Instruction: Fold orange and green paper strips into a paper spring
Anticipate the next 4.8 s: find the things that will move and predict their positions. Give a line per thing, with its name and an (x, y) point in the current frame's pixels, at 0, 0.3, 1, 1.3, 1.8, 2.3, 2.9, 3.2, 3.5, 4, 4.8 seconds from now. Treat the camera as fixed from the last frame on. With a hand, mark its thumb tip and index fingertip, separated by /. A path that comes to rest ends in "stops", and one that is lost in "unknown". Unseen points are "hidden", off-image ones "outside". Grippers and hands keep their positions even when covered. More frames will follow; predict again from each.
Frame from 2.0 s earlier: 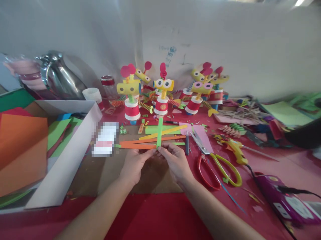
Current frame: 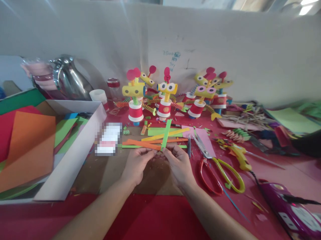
orange and green folded paper strips: (162, 149) (161, 149) (166, 146) (163, 149) (160, 152) (160, 151) (160, 153) (158, 152) (157, 151) (158, 149) (156, 153)
left hand: (160, 150)/(160, 150) (159, 151)/(160, 150) (152, 150)/(151, 156) (157, 151)/(156, 149) (159, 152)/(155, 151) (159, 153)/(158, 147) (159, 152)/(158, 152) (157, 152)/(154, 147) (157, 150)/(153, 147) (161, 150)/(160, 148) (157, 156)/(154, 154)
right hand: (163, 148)/(163, 148) (162, 148)/(162, 148) (166, 146)/(168, 148) (164, 148)/(165, 149) (160, 151)/(161, 152) (161, 150)/(162, 152) (160, 153)/(160, 154) (158, 155)/(156, 151) (159, 154)/(158, 148) (160, 150)/(158, 147) (157, 157)/(155, 155)

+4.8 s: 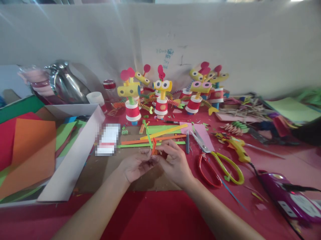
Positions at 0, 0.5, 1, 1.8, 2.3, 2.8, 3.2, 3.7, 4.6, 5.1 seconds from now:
orange and green folded paper strips: (153, 150) (153, 147) (156, 147) (154, 146) (157, 145) (158, 146) (159, 146) (159, 147) (155, 146) (152, 147)
left hand: (155, 153)/(152, 152) (155, 148)/(150, 149) (158, 148)/(156, 147) (156, 146)/(155, 143) (159, 150)/(159, 144) (160, 150)/(160, 144) (158, 149)/(155, 142) (158, 149)/(157, 146) (156, 147)/(155, 144) (154, 150)/(151, 148)
right hand: (154, 154)/(152, 152) (157, 151)/(154, 149) (160, 147)/(156, 148) (160, 144)/(155, 143) (159, 146)/(156, 146) (159, 146)/(157, 146) (160, 145)/(158, 145) (157, 149)/(157, 146) (157, 148)/(154, 145) (155, 152)/(152, 145)

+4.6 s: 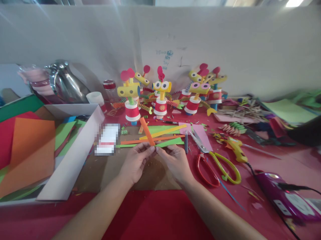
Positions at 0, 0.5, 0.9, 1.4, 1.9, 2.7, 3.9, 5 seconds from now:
left hand: (155, 147)/(154, 143) (153, 149)/(150, 147) (156, 153)/(151, 150) (156, 149)/(153, 144) (157, 148)/(156, 146) (152, 144)/(151, 145) (156, 146)/(154, 145) (154, 146)/(150, 144)
right hand: (156, 148)/(154, 145) (154, 152)/(152, 145) (154, 155)/(152, 150) (157, 149)/(154, 150) (159, 147)/(156, 149) (156, 151)/(154, 143) (159, 149)/(157, 146) (158, 147)/(156, 144)

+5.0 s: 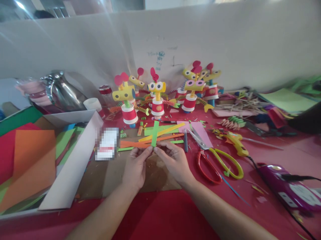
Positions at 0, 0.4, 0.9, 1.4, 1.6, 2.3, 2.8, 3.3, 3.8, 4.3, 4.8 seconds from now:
left hand: (152, 147)/(148, 145) (153, 148)/(150, 147) (155, 149)/(154, 149) (155, 149)/(152, 144) (156, 150)/(154, 147) (155, 150)/(152, 149) (155, 151)/(150, 149) (153, 148)/(150, 144) stops

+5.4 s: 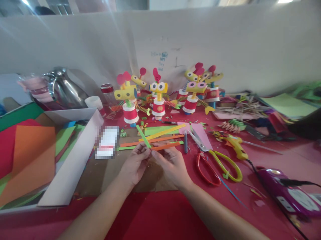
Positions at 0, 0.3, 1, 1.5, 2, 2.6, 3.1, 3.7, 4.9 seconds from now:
orange and green folded paper strips: (151, 148) (152, 152) (151, 149) (146, 148) (157, 153) (147, 145) (152, 147) stops
left hand: (153, 149)/(147, 145) (153, 153)/(150, 147) (156, 149)/(154, 146) (151, 146)/(149, 149) (159, 158)/(158, 159) (149, 148)/(147, 148) (153, 149)/(151, 148) (155, 148)/(152, 145) (156, 149)/(154, 147)
right hand: (154, 152)/(151, 145) (153, 155)/(149, 149) (152, 152)/(149, 146) (167, 138)/(165, 141) (156, 154)/(156, 158) (169, 138)/(169, 136) (154, 149)/(151, 150) (156, 147)/(154, 151) (155, 148)/(154, 148)

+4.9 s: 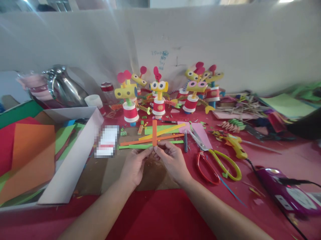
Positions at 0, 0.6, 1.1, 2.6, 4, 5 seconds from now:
right hand: (155, 147)/(154, 147) (156, 146)/(155, 148) (154, 149)/(155, 148) (156, 146)/(153, 146) (155, 149)/(151, 147) (154, 156)/(150, 148)

